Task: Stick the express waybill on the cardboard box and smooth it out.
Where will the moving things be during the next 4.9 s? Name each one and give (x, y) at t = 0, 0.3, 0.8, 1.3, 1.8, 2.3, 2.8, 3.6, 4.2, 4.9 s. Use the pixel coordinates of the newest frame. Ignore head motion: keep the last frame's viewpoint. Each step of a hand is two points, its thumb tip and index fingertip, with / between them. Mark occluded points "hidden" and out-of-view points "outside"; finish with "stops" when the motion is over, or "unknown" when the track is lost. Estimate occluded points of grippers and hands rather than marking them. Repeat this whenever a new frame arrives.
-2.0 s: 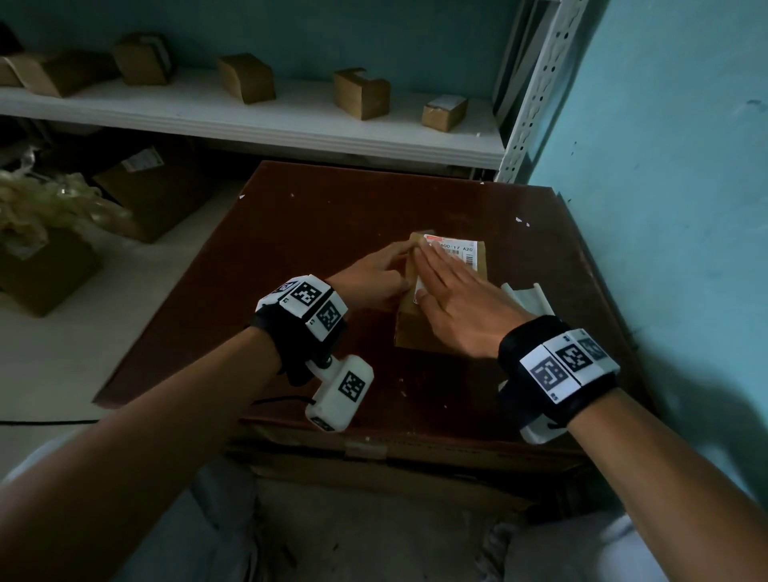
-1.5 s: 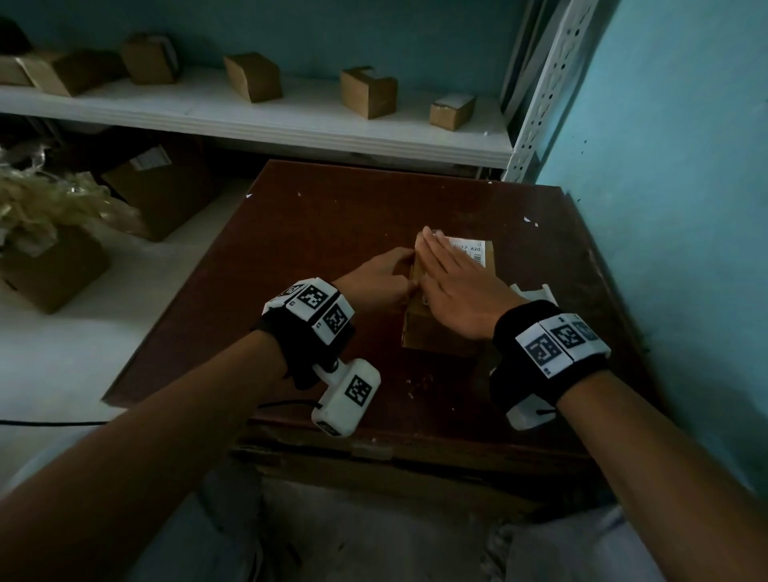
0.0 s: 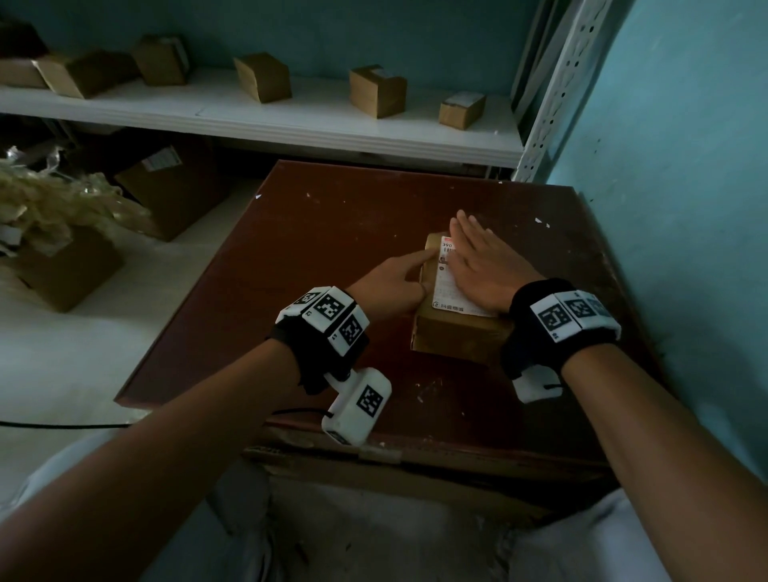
left hand: (432, 286)/(438, 244) (432, 285)/(438, 242) (434, 283)/(438, 242) (435, 285)/(440, 241) (433, 287)/(444, 274) (426, 293)/(441, 276) (427, 288)/(434, 279) (438, 281)/(439, 245) stops
right hand: (448, 252)/(452, 220) (465, 257)/(471, 223) (461, 272)/(465, 233) (450, 281)/(451, 238) (435, 282)/(436, 242) (423, 271)/(425, 238) (425, 258)/(428, 228) (438, 251)/(441, 223) (457, 252)/(462, 221) (451, 262)/(456, 226)

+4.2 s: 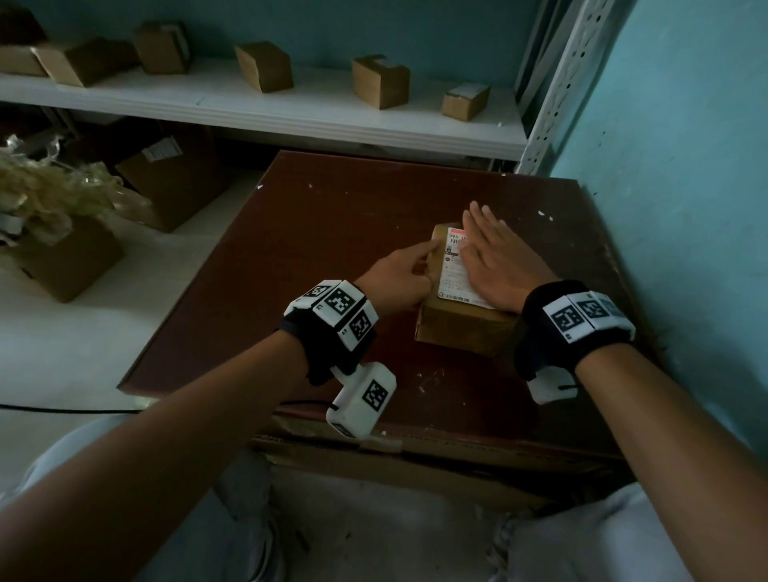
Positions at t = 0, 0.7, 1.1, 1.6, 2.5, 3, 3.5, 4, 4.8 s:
left hand: (437, 278)/(436, 236) (438, 278)/(441, 238) (440, 278)/(438, 257) (440, 278)/(441, 261) (439, 285)/(444, 268) (443, 283)/(451, 242) (440, 285)/(443, 244) (449, 286)/(443, 245) (442, 283)/(454, 247)
right hand: (460, 242)/(466, 212) (454, 252)/(459, 217) (452, 255)/(458, 218) (442, 256)/(452, 223) (443, 244)/(454, 216) (453, 239)/(460, 212) (470, 242)/(476, 213) (470, 255)/(478, 220) (440, 264)/(448, 229)

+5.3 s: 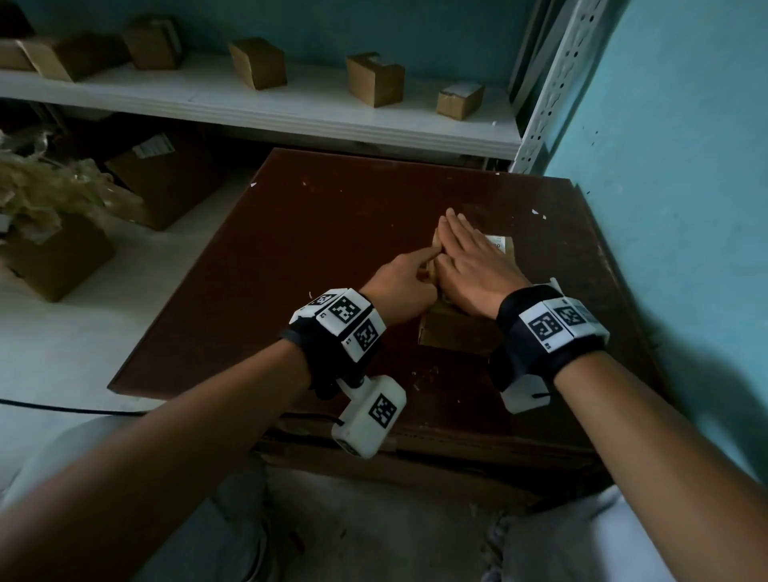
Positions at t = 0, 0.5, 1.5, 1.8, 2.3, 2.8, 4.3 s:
small cardboard box with white waybill: (467, 292) (468, 292) (469, 294) (469, 293) (467, 290) (453, 287) (448, 285)
left hand: (436, 286)/(447, 245) (434, 290)/(445, 245) (442, 290)/(443, 246) (434, 288)/(445, 245) (432, 285)/(442, 243) (422, 280)/(432, 244) (417, 252)/(417, 234)
right hand: (438, 251)/(444, 218) (450, 244)/(456, 213) (457, 258)/(467, 222) (449, 263)/(456, 225) (441, 266)/(450, 224) (427, 253)/(439, 215) (478, 252)/(474, 266)

